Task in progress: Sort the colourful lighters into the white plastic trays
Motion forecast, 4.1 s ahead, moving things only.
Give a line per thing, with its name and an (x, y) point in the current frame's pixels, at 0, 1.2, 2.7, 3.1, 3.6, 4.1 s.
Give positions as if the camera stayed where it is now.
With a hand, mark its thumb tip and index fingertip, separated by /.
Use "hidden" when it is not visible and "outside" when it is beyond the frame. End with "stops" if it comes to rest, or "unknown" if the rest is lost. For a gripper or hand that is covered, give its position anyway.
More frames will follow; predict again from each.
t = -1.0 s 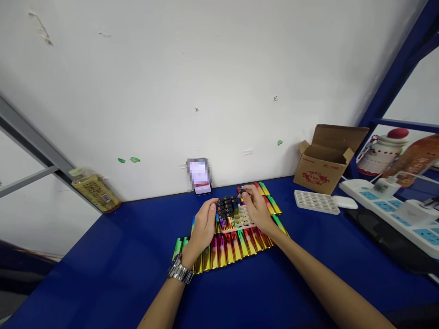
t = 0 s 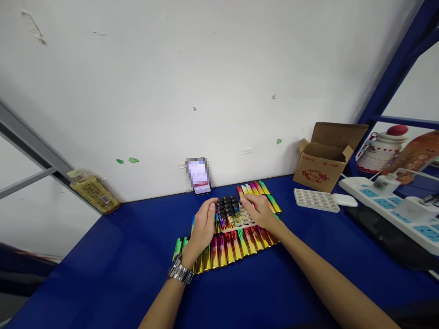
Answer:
silver and gold lighter: (240, 191) (244, 192) (243, 199) (247, 208) (237, 212) (237, 212)
right hand: (242, 198)/(244, 208) (245, 193)/(245, 199) (245, 194)/(241, 198) (241, 207)/(245, 218) (248, 190)/(249, 201) (238, 189)/(239, 189)

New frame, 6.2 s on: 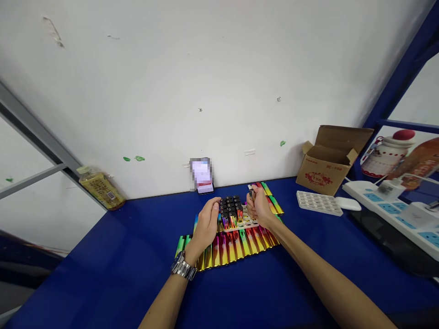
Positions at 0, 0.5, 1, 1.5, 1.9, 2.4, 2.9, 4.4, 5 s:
white plastic lighter tray: (238, 220) (238, 220) (238, 220) (239, 220) (238, 221) (238, 221) (237, 219) (230, 196) (230, 196)
silver and gold lighter: (252, 195) (251, 194) (252, 193) (247, 197) (245, 214) (241, 217) (240, 217) hidden hidden
left hand: (217, 204)/(222, 198) (217, 204)/(222, 198) (217, 204)/(222, 198) (217, 203)/(222, 198) (217, 204)/(222, 198) (217, 203)/(222, 198) (232, 225)/(224, 197) (204, 177)/(206, 185) (197, 182)/(202, 188)
right hand: (251, 187)/(255, 203) (251, 188)/(255, 203) (251, 189)/(254, 203) (248, 190)/(248, 198) (241, 216)/(248, 211) (239, 226)/(246, 213) (241, 233)/(237, 201) (242, 178)/(244, 183) (245, 190)/(249, 190)

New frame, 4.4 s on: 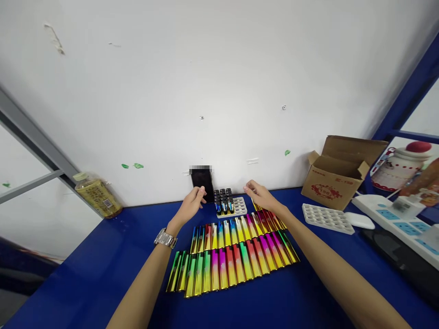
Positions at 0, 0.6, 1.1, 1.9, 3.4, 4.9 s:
silver and gold lighter: (256, 205) (249, 200) (250, 194) (248, 200) (235, 195) (235, 194)
left hand: (205, 187)/(206, 194) (197, 192)/(202, 198) (202, 210)/(206, 216) (204, 213)/(208, 220) stops
right hand: (244, 189)/(246, 193) (247, 200)/(251, 200) (248, 184)/(248, 192) (249, 189)/(252, 202) (237, 188)/(242, 197) (255, 201)/(259, 201)

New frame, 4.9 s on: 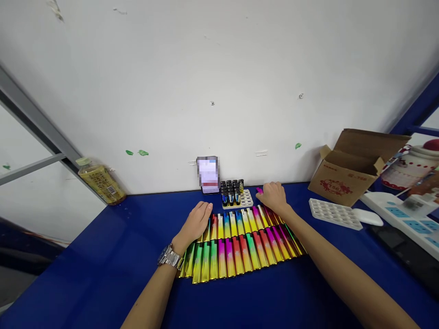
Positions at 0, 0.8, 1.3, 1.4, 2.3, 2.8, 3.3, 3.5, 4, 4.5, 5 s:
magenta and gold lighter: (260, 191) (260, 184) (259, 187) (259, 188) (258, 188) (251, 189) (244, 187) (245, 186) (242, 189) stops
red and gold lighter: (272, 193) (272, 193) (272, 193) (272, 193) (272, 193) (272, 193) (272, 193) (269, 192) (264, 191) (259, 189) (260, 187)
right hand: (261, 193)/(264, 194) (260, 175)/(258, 185) unknown

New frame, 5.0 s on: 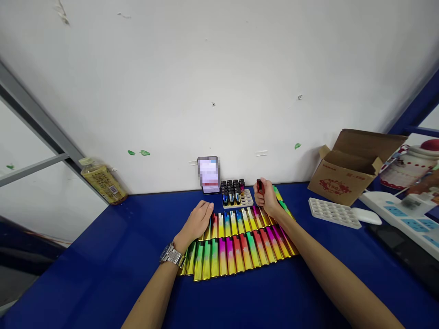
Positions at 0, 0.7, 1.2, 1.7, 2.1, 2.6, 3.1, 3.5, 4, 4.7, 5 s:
red and gold lighter: (260, 186) (260, 190) (257, 189) (249, 189) (246, 192) (243, 190) (243, 190) (243, 190) (243, 190) (243, 190) hidden
green and gold lighter: (278, 193) (278, 193) (278, 193) (278, 193) (278, 193) (274, 190) (259, 184) (258, 190) (259, 190) (251, 191) (246, 194)
right hand: (258, 180)/(259, 190) (258, 181)/(259, 193) (258, 178)/(256, 192) (252, 182)/(249, 186) (249, 189)/(244, 189) (273, 192)/(277, 190) (257, 179)/(255, 187) (258, 181)/(260, 194) (258, 185)/(260, 194) (250, 185)/(249, 186) (248, 190)/(246, 192)

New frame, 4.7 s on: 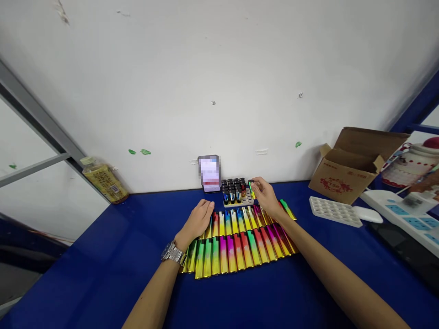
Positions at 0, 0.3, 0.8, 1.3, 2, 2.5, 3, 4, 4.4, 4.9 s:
green and gold lighter: (288, 209) (288, 209) (288, 209) (287, 208) (279, 196) (280, 191) (268, 186) (257, 193) (257, 192) (256, 185)
right hand: (250, 183)/(250, 185) (249, 188)/(247, 191) (248, 188)/(249, 195) (285, 204)/(289, 210) (278, 194)/(280, 196) (282, 194)/(282, 192) (262, 181)/(264, 185) (247, 188)/(259, 198) (248, 187)/(259, 199) (256, 182)/(251, 181)

